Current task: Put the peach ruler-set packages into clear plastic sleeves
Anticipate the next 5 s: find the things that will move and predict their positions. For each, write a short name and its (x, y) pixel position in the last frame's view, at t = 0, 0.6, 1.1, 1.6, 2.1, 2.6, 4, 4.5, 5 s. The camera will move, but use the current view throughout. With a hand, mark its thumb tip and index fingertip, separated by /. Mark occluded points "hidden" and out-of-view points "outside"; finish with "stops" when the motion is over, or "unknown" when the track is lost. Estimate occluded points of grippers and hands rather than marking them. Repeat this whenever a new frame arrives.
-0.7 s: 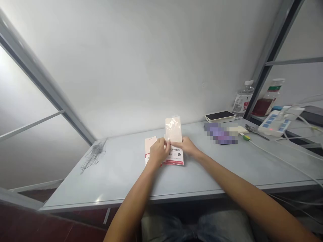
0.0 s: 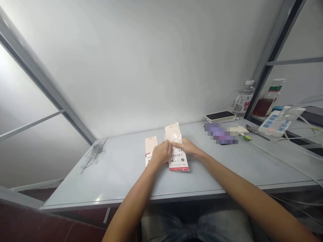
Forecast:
peach ruler-set package: (176, 147) (177, 148) (176, 146) (178, 149) (177, 149) (176, 145) (172, 149) (171, 147) (173, 139)
clear plastic snap sleeve: (176, 147) (177, 147) (176, 146) (178, 149) (177, 149) (176, 144) (172, 149) (171, 147) (173, 138)
right hand: (171, 144)/(171, 146) (171, 145)/(171, 147) (171, 144)/(171, 146) (174, 148)/(174, 148) (174, 149)/(175, 149) (172, 141)/(171, 142) (176, 139)/(176, 143) (175, 140)/(175, 143) (172, 142)/(172, 144)

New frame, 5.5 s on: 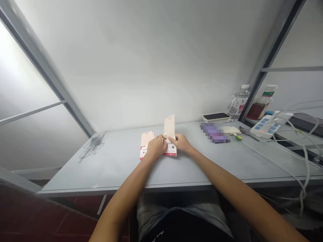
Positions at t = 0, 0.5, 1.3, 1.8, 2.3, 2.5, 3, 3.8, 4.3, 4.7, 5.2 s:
peach ruler-set package: (170, 136) (170, 134) (171, 142) (174, 141) (174, 144) (174, 143) (174, 142) (172, 142) (172, 142) (170, 137) (165, 138)
clear plastic snap sleeve: (170, 136) (170, 134) (171, 142) (174, 141) (174, 144) (174, 143) (174, 142) (172, 142) (172, 142) (171, 137) (174, 137)
left hand: (165, 141)/(165, 138) (163, 139)/(164, 131) (165, 140)/(165, 142) (167, 140)/(167, 144) (168, 146)/(166, 145) (168, 148)/(166, 144) (168, 145)/(166, 144) (166, 143)/(166, 148) (166, 141)/(167, 143) (161, 135)/(164, 135) (158, 132)/(160, 136)
right hand: (168, 138)/(170, 143) (169, 138)/(171, 144) (167, 141)/(166, 141) (168, 141)/(169, 141) (169, 143)/(171, 144) (170, 143)/(172, 144) (170, 141)/(172, 143) (170, 142)/(174, 145) (168, 140)/(170, 143) (168, 134)/(167, 138) (170, 133)/(171, 134)

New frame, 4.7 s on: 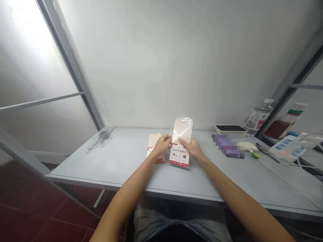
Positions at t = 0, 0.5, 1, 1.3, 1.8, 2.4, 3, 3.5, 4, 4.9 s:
peach ruler-set package: (181, 143) (175, 142) (157, 146) (158, 146) (156, 147) (162, 136) (173, 139) (172, 138) (165, 133) (169, 134)
clear plastic snap sleeve: (182, 143) (185, 143) (195, 149) (199, 150) (199, 151) (200, 151) (188, 149) (186, 153) (184, 150) (184, 149)
left hand: (172, 138)/(174, 139) (168, 135)/(170, 140) (151, 142)/(149, 141) (159, 139)/(156, 141) (159, 148)/(152, 145) (162, 133)/(161, 137) (173, 136)/(172, 137) (171, 134)/(170, 135) (165, 131)/(163, 131) (173, 138)/(167, 131)
right hand: (179, 139)/(177, 143) (181, 138)/(181, 139) (191, 144)/(198, 141) (193, 141)/(201, 141) (191, 146)/(202, 147) (194, 138)/(200, 141) (184, 137)/(189, 140) (180, 141)/(178, 140) (179, 142)/(178, 140) (179, 144)/(178, 140)

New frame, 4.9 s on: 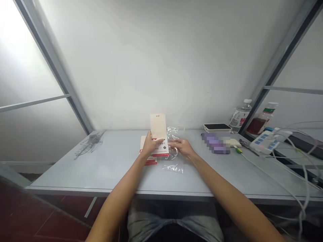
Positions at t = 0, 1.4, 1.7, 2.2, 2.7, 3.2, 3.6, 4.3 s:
peach ruler-set package: (159, 135) (167, 141) (168, 145) (169, 144) (173, 144) (171, 142) (171, 143) (169, 144)
clear plastic snap sleeve: (175, 149) (182, 142) (181, 146) (178, 150) (177, 145) (172, 141) (172, 142) (169, 144)
left hand: (164, 140)/(158, 133) (166, 141)/(166, 143) (167, 144)/(166, 147) (165, 137)/(166, 144) (165, 138)/(166, 140) (166, 141)/(164, 146) (167, 139)/(166, 141) (167, 141)/(164, 146)
right hand: (169, 145)/(169, 141) (179, 133)/(177, 129) (180, 133)/(177, 130) (177, 135)/(172, 137) (178, 133)/(174, 136) (169, 143)/(167, 142) (169, 144)/(165, 143) (167, 145)/(165, 143)

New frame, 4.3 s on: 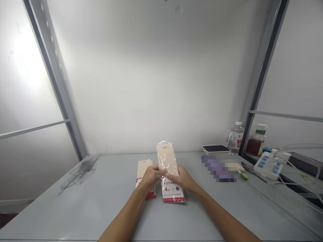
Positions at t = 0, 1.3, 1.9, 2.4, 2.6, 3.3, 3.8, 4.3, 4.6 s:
peach ruler-set package: (170, 173) (158, 156) stops
peach ruler-set package: (144, 177) (138, 172) (138, 168) (166, 165) (164, 168) (163, 167) (163, 165) (162, 162) (164, 164)
clear plastic snap sleeve: (170, 172) (165, 178) (165, 178) hidden hidden hidden hidden hidden hidden
clear plastic snap sleeve: hidden (189, 173) (189, 174) (179, 167) (180, 167) (174, 167) (181, 167) stops
left hand: (167, 169)/(164, 174) (143, 165)/(138, 169) (141, 159)/(137, 166) (166, 160)/(166, 166) (162, 161)/(162, 167) (162, 163)/(163, 167) (162, 161)/(163, 163) stops
right hand: (167, 173)/(166, 171) (186, 164)/(190, 166) (188, 163)/(191, 166) (174, 159)/(180, 165) (175, 161)/(181, 166) (174, 166)/(181, 171) (180, 158)/(179, 160) (180, 157)/(176, 154) (181, 157)/(178, 153)

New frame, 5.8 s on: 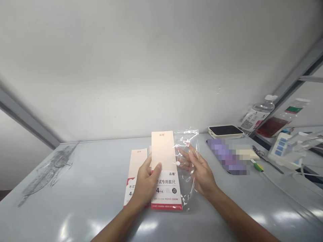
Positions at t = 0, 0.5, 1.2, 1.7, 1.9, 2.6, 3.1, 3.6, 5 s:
peach ruler-set package: (165, 170) (166, 172) (171, 175) (172, 174) (170, 170) (174, 174) (173, 176) (167, 173) (167, 173)
peach ruler-set package: (136, 177) (136, 177) (136, 177) (136, 177) (136, 177) (136, 177) (136, 177) (139, 179) (166, 179)
clear plastic snap sleeve: (186, 169) (186, 170) (181, 174) (176, 173) (171, 168) (174, 173) (173, 174) (167, 173) (167, 173)
clear plastic snap sleeve: hidden hidden hidden hidden (204, 174) (204, 174) (204, 174) (195, 171) (179, 160)
left hand: (162, 163)/(157, 152) (164, 165)/(151, 150) (160, 161)/(164, 173) (162, 164)/(153, 174) (162, 166)/(155, 177) (169, 168)/(171, 173) (168, 167)/(169, 174) (151, 160)/(141, 164) (160, 163)/(161, 165)
right hand: (190, 151)/(186, 142) (189, 152)/(184, 142) (177, 160)/(172, 168) (175, 165)/(171, 164) (173, 166)/(169, 162) (174, 166)/(172, 171) (173, 166)/(170, 170) (186, 159)/(194, 158) (183, 167)/(173, 153)

